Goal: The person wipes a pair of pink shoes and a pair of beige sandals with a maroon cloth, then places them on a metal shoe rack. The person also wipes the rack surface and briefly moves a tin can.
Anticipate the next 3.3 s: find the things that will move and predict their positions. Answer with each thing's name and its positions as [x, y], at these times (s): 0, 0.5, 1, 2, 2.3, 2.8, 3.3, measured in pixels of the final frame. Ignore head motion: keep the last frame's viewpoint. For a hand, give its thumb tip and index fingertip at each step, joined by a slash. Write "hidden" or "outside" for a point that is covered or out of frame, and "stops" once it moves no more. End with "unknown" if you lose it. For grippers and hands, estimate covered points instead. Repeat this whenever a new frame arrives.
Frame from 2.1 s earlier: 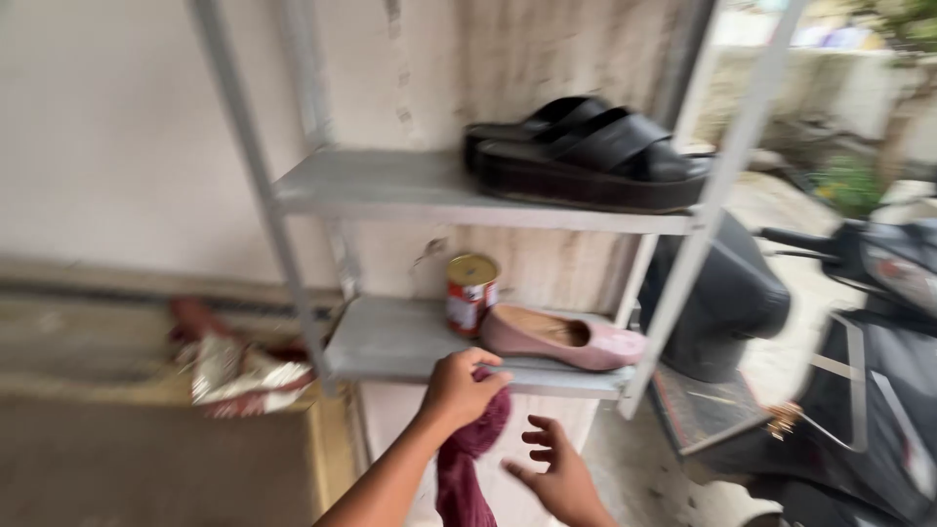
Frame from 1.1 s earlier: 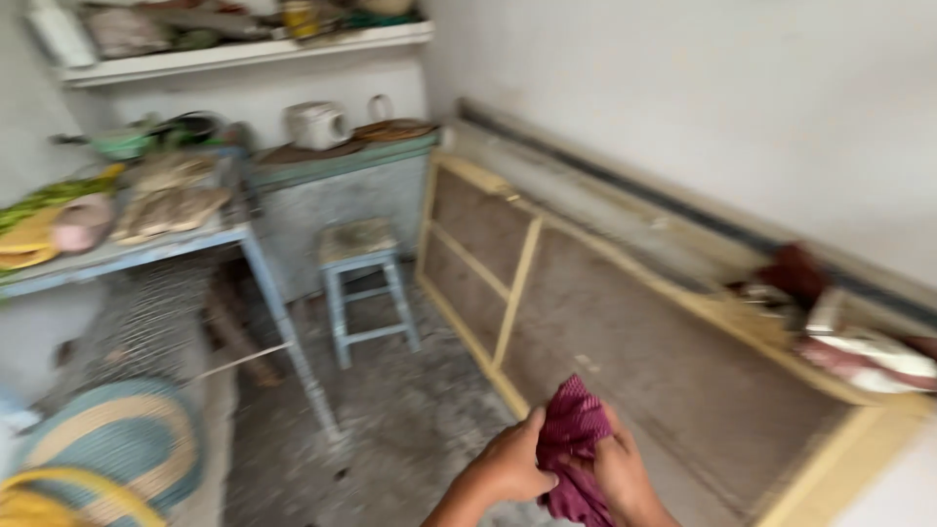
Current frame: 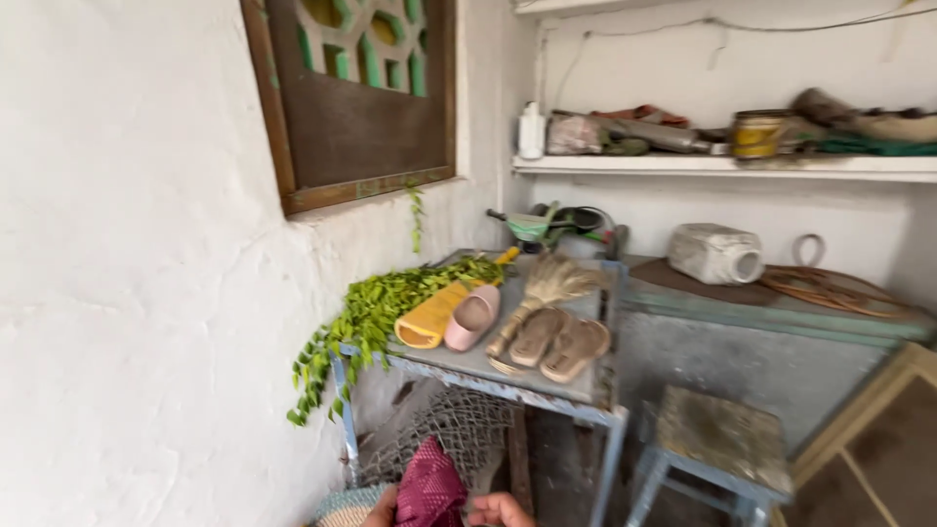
maroon cloth: [430, 487] [436, 431] [440, 389] hidden hidden hidden hidden
right hand: [479, 519]/[478, 501] [472, 364]/[488, 333] [493, 332]/[497, 340] unknown

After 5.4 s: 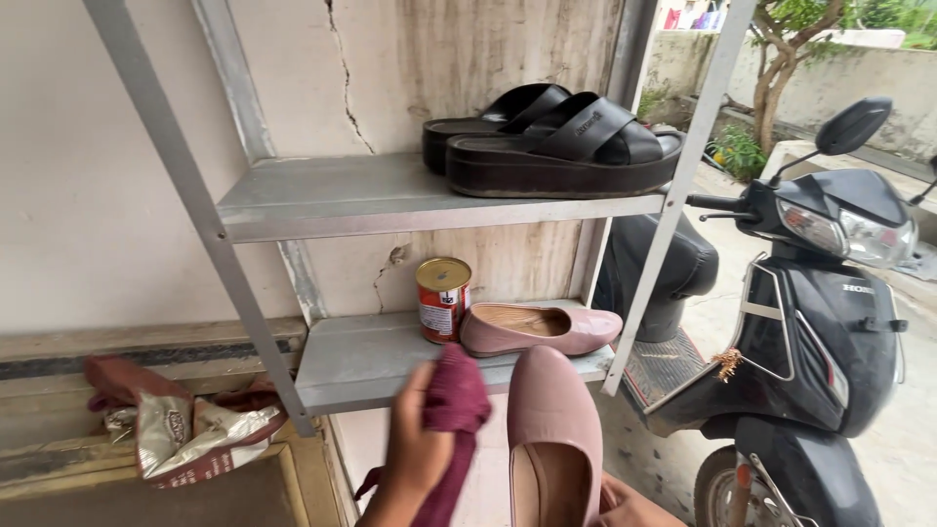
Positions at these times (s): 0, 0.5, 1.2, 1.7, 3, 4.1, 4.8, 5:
maroon cloth: [454, 417] [541, 420] [494, 408] [565, 438] [505, 430] [523, 450] [571, 457] [534, 441]
pink flat shoe: [555, 446] [571, 436] [549, 457] [546, 438] [560, 451] [571, 454] [585, 444] [580, 461]
left hand: [456, 384]/[460, 377] [547, 451]/[541, 403] [509, 405]/[521, 384] [533, 433]/[535, 419] [520, 403]/[524, 373] [533, 396]/[528, 370] [578, 411]/[579, 403] [560, 389]/[559, 377]
right hand: [591, 526]/[567, 471] [608, 432]/[554, 435] [603, 441]/[564, 459] [590, 454]/[557, 456] [611, 446]/[574, 463] [608, 435]/[559, 449] [620, 426]/[581, 438] [612, 433]/[583, 436]

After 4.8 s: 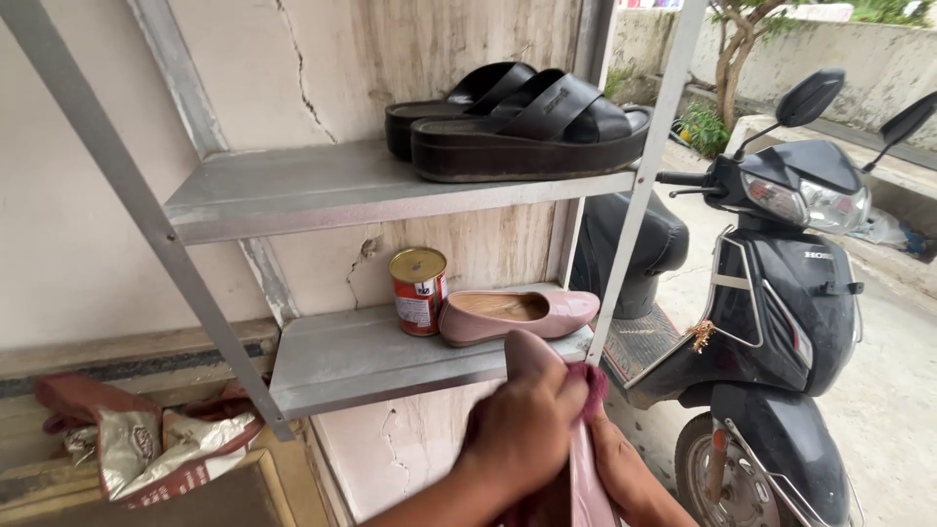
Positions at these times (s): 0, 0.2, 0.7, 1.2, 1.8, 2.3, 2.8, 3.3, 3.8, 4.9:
maroon cloth: [549, 439] [512, 426] [513, 408] [540, 395] [560, 408] [527, 367] [585, 404] [559, 466] [547, 401] [564, 467]
pink flat shoe: [564, 425] [560, 441] [557, 416] [587, 404] [600, 402] [586, 409] [597, 390] [594, 395] [579, 396] [592, 386]
left hand: [554, 393]/[555, 385] [535, 373]/[534, 360] [517, 375]/[510, 360] [530, 405]/[529, 365] [561, 424]/[564, 397] [544, 330]/[517, 305] [586, 460]/[600, 441] [595, 393]/[592, 392] [584, 417]/[583, 405] [579, 507]/[587, 475]
right hand: [597, 404]/[560, 419] [590, 411]/[562, 417] [591, 412]/[574, 404] [627, 393]/[585, 397] [643, 369]/[588, 378] [627, 377]/[571, 383] [637, 392]/[589, 387] [621, 389]/[573, 391] [613, 395]/[572, 397] [631, 373]/[602, 368]

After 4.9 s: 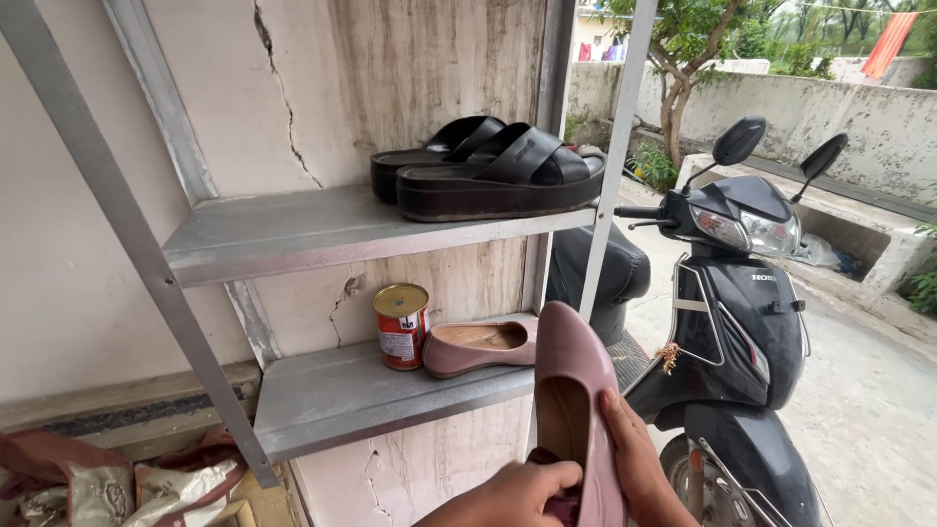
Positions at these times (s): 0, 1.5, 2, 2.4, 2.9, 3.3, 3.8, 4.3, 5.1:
maroon cloth: [553, 490] [579, 444] [596, 493] [575, 418] [560, 438] [554, 505] [554, 465] [513, 451] [551, 526]
pink flat shoe: [574, 410] [601, 493] [600, 483] [599, 475] [599, 466] [581, 463] [614, 458] [567, 456] [645, 433]
left hand: outside/[576, 497] [588, 391]/[587, 368] [611, 515]/[613, 493] [603, 438]/[609, 422] [549, 364]/[552, 355] [531, 400]/[564, 408] [583, 442]/[552, 369] [543, 412]/[549, 377] [530, 431]/[541, 439]
right hand: [608, 394]/[582, 392] [611, 440]/[580, 433] unknown

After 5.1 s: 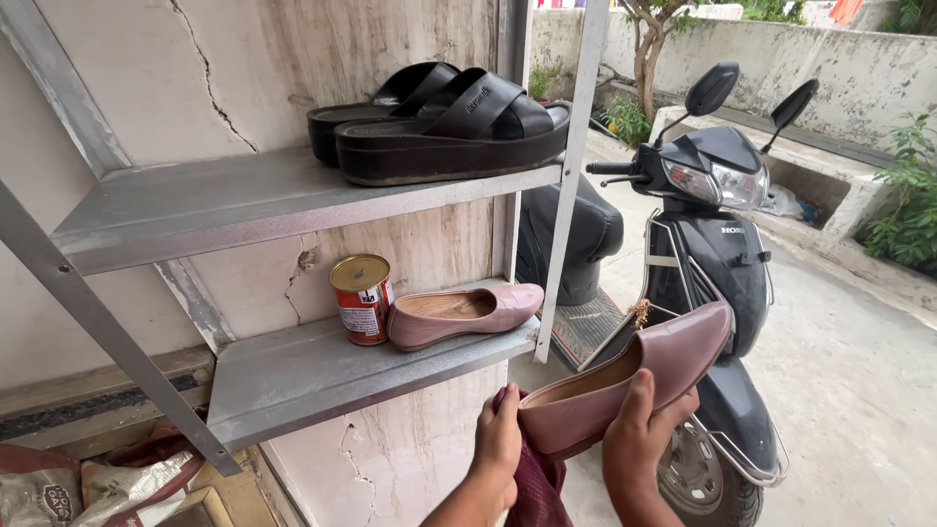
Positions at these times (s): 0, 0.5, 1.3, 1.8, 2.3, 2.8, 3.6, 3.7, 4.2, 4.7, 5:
maroon cloth: [534, 480] [498, 429] [336, 421] [341, 407] [380, 372] [310, 382] [409, 400] [411, 397] [394, 408] [399, 394] [399, 376]
pink flat shoe: [627, 384] [601, 380] [437, 364] [440, 290] [483, 261] [472, 257] [466, 301] [469, 298] [494, 328] [499, 318] [499, 309]
pink flat shoe: [464, 315] [464, 315] [464, 315] [464, 315] [464, 315] [539, 281] [482, 225] [483, 223] [480, 263] [478, 270] [467, 276]
left hand: [511, 389]/[522, 396] [489, 387]/[501, 389] [376, 438]/[332, 378] [393, 357]/[387, 296] [406, 309]/[407, 271] [335, 354]/[332, 315] [420, 337]/[416, 321] [414, 332]/[410, 312] [413, 361]/[406, 346] [420, 373]/[412, 352] [416, 375]/[401, 356]
right hand: [649, 376]/[672, 370] [575, 394]/[650, 365] [454, 355]/[506, 326] [482, 281]/[470, 296] [480, 338]/[497, 284] [490, 328]/[476, 314] [487, 264]/[477, 253] [487, 261]/[478, 247] [483, 280]/[471, 287] [472, 302]/[454, 301] [463, 307]/[448, 308]

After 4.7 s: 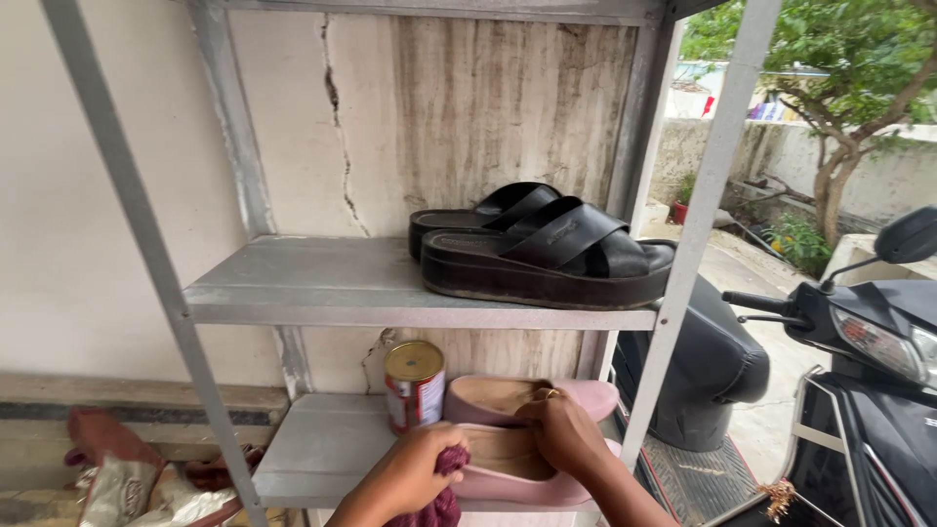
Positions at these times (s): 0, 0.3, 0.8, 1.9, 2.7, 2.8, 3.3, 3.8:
maroon cloth: [436, 495] [442, 476] [448, 488] [282, 519] [261, 428] [278, 432] [264, 419] [518, 369]
pink flat shoe: [515, 468] [518, 462] [521, 466] [478, 448] stops
pink flat shoe: [530, 400] [518, 402] [512, 406] [483, 408] stops
red tin can: [414, 384] [414, 384] [414, 384] [328, 413] [352, 390] stops
left hand: [462, 480]/[460, 455] [458, 480]/[449, 455] [472, 475]/[459, 442] [292, 478]/[273, 465] [282, 374]/[233, 346] [284, 393]/[249, 362] [269, 356]/[243, 315] [557, 381]/[575, 340]
right hand: [536, 420]/[519, 413] [526, 422]/[512, 418] [521, 425]/[506, 414] [315, 415]/[349, 366] [368, 468]/[362, 425] [374, 460]/[370, 420] [462, 379]/[490, 326] [605, 386]/[610, 322]

